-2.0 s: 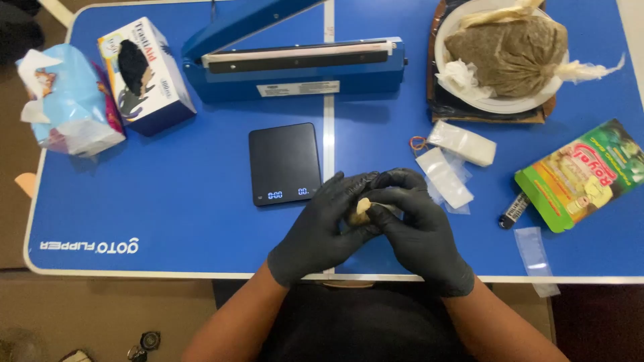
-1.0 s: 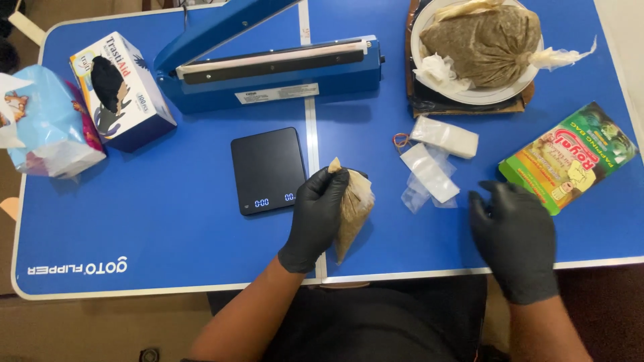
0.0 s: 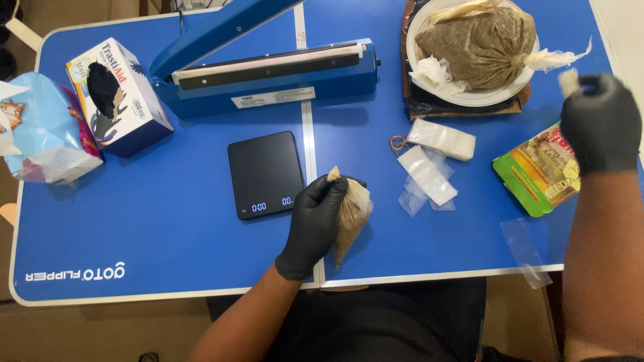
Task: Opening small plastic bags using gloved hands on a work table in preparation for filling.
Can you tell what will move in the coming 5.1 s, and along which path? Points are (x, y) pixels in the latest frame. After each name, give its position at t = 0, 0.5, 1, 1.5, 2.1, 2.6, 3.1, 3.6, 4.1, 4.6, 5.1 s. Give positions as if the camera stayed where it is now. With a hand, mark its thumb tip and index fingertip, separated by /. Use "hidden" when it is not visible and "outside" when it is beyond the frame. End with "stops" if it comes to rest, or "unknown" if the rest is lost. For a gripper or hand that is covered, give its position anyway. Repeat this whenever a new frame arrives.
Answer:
cone-shaped piping bag of brown filling: (351, 215) (345, 214) (331, 206) (305, 194) (345, 218) (345, 219) (356, 238) (347, 246) (346, 248) (339, 240) (337, 244)
left hand: (345, 181)/(362, 185) (339, 181)/(356, 185) (317, 171)/(334, 169) (267, 155)/(284, 151) (304, 223)/(319, 204) (365, 244)/(351, 214) (326, 229)/(320, 197) (329, 212)/(337, 212) (334, 229)/(341, 221) (333, 232)/(330, 228) (335, 233)/(332, 232)
right hand: (567, 73)/(570, 87) (522, 78)/(540, 69) (559, 76)/(558, 73) (358, 235)/(350, 214) (385, 171)/(375, 167) (356, 219)/(357, 184) (338, 207)/(334, 213) (339, 224)/(336, 222) (338, 228)/(331, 219) (338, 235)/(338, 232) (328, 227)/(339, 244)

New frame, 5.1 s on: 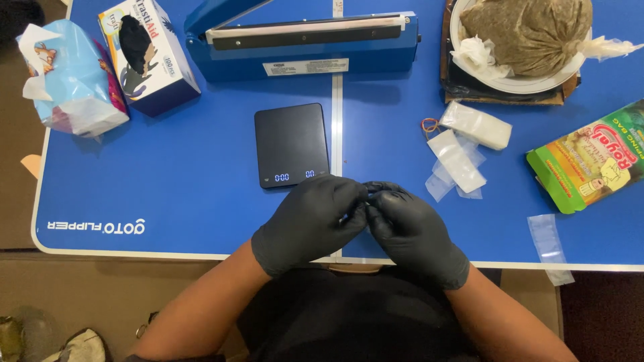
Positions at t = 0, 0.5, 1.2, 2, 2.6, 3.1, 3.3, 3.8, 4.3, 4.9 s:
cone-shaped piping bag of brown filling: (366, 216) (370, 224) (364, 217) (360, 216) (357, 215) (385, 221) (382, 224) (367, 226) (370, 231) hidden
left hand: (365, 205)/(361, 204) (361, 208)/(371, 199) (354, 205)/(354, 212) (354, 205)/(356, 210) (349, 202)/(356, 209) (389, 195)/(394, 185) (389, 200)/(390, 208) (377, 198)/(381, 206) (391, 197)/(396, 195) (389, 200)/(398, 194)
right hand: (359, 199)/(367, 217) (368, 205)/(369, 216) (369, 208)/(364, 210) (363, 206)/(366, 212) (360, 203)/(360, 206) (380, 186)/(378, 180) (394, 185)/(392, 179) (389, 194)/(384, 187) (398, 194)/(395, 187) (404, 194)/(403, 195)

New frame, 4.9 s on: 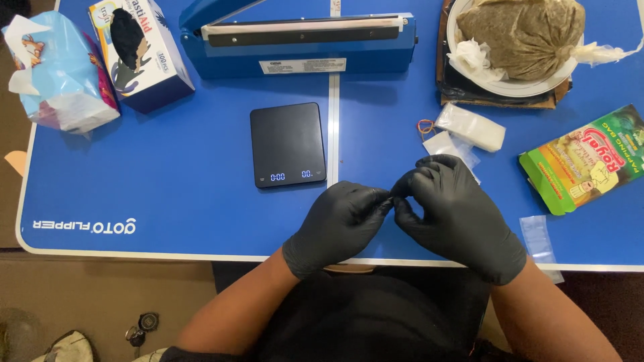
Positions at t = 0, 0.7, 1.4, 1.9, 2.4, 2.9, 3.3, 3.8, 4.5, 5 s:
left hand: (387, 202)/(395, 196) (384, 203)/(394, 201) (377, 193)/(386, 200) (376, 196)/(385, 206) (380, 194)/(387, 196) (385, 203)/(389, 200) (382, 203)/(388, 200) (383, 205)/(386, 208) (379, 195)/(385, 196) (384, 201)/(388, 200)
right hand: (401, 195)/(401, 197) (404, 190)/(398, 194) (403, 181)/(398, 178) (404, 179)/(398, 179) (390, 198)/(388, 189) (398, 204)/(399, 201) (398, 198)/(397, 203) (401, 197)/(405, 210) (405, 197)/(393, 183) (401, 200)/(396, 196)

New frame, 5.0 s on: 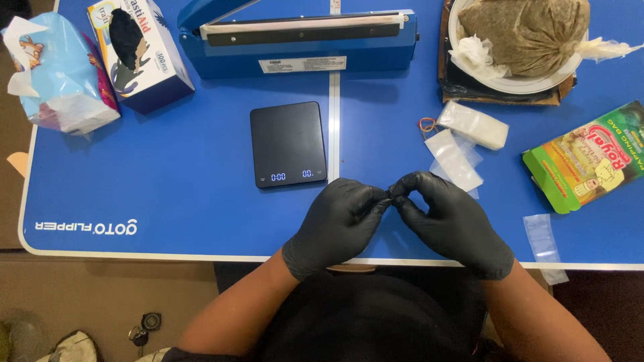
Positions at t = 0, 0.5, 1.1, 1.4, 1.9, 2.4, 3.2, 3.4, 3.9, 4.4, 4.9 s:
cone-shaped piping bag of brown filling: hidden hidden (368, 227) (364, 220) (350, 225) (351, 227) (352, 223) (355, 222) (363, 218) (385, 220) (387, 228)
left hand: (385, 200)/(389, 199) (384, 207)/(387, 202) (376, 198)/(383, 198) (371, 184)/(375, 181) (352, 182)/(356, 178) (347, 186)/(354, 178) (350, 176)/(353, 175) (348, 174)/(355, 174) (355, 176)/(364, 164) (388, 183)/(394, 173) (413, 176)/(413, 174)
right hand: (402, 199)/(397, 195) (397, 196)/(412, 212) (412, 177)/(401, 175) (375, 192)/(369, 174) (343, 191)/(336, 196) (345, 190)/(337, 206) (351, 181)/(350, 207) (354, 178)/(348, 201) (375, 175)/(359, 175) (390, 184)/(382, 193) (380, 188)/(373, 192)

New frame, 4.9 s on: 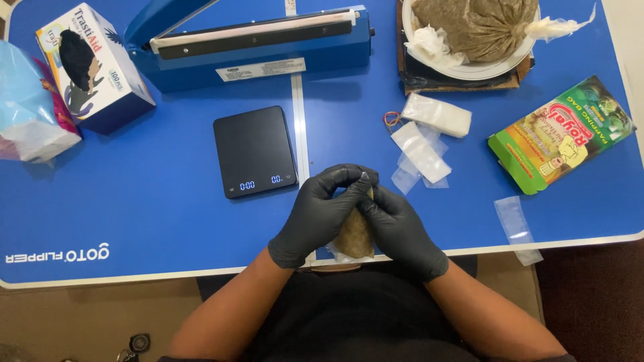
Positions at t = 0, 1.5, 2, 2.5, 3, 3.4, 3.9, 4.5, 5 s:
cone-shaped piping bag of brown filling: (355, 226) (399, 221) (361, 206) (353, 200) (349, 201) (347, 198) (333, 183) stops
small clear plastic bag: (406, 175) (397, 157) (340, 136) (311, 156) (315, 184) (318, 183) (319, 189) (322, 196) (319, 202)
small clear plastic bag: hidden hidden (332, 153) (321, 162) stops
tan rubber band: (391, 119) (357, 126) (353, 129) (348, 131) stops
left hand: (373, 172)/(376, 169) (379, 162)/(377, 163) (338, 155)/(328, 138) (313, 155)/(314, 144) (322, 178)/(322, 168) (322, 175)/(323, 171) (327, 182)/(326, 184) (334, 197)/(330, 188) (325, 201)/(321, 190)
right hand: (346, 187)/(341, 191) (401, 179)/(392, 187) (354, 159)/(345, 168) (373, 151)/(392, 114) (365, 151)/(376, 121) (369, 155)/(375, 125) (366, 180)/(369, 155) (338, 191)/(344, 159) (322, 204)/(331, 172)

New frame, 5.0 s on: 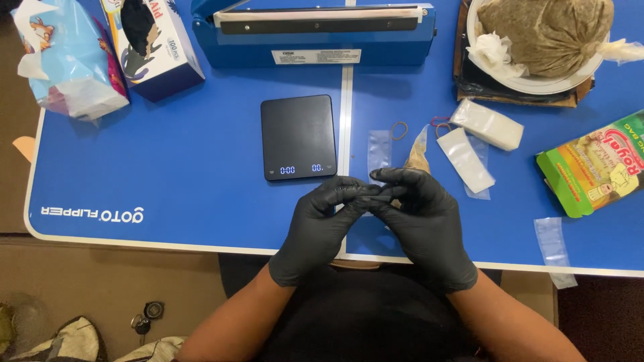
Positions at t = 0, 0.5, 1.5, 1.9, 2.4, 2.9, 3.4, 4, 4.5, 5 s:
small clear plastic bag: (368, 197) (365, 198) (354, 202) (376, 189) (367, 189) (365, 186) (357, 180) (356, 179) (351, 205) (358, 210)
left hand: (376, 196)/(372, 185) (367, 198)/(364, 198) (368, 199)/(364, 197) (369, 205)/(373, 208) (365, 200)/(366, 195) (365, 190)/(365, 182) (370, 207)/(372, 186) (375, 216)/(373, 188) (372, 202)/(364, 186) (380, 208)/(382, 189)
right hand: (368, 199)/(382, 169) (366, 200)/(387, 153) (372, 200)/(385, 159) (399, 170)/(406, 141) (379, 167)/(377, 170) (369, 182)/(376, 180) (368, 190)/(367, 190) (367, 185)/(367, 186) (372, 201)/(365, 203) (360, 200)/(365, 176)

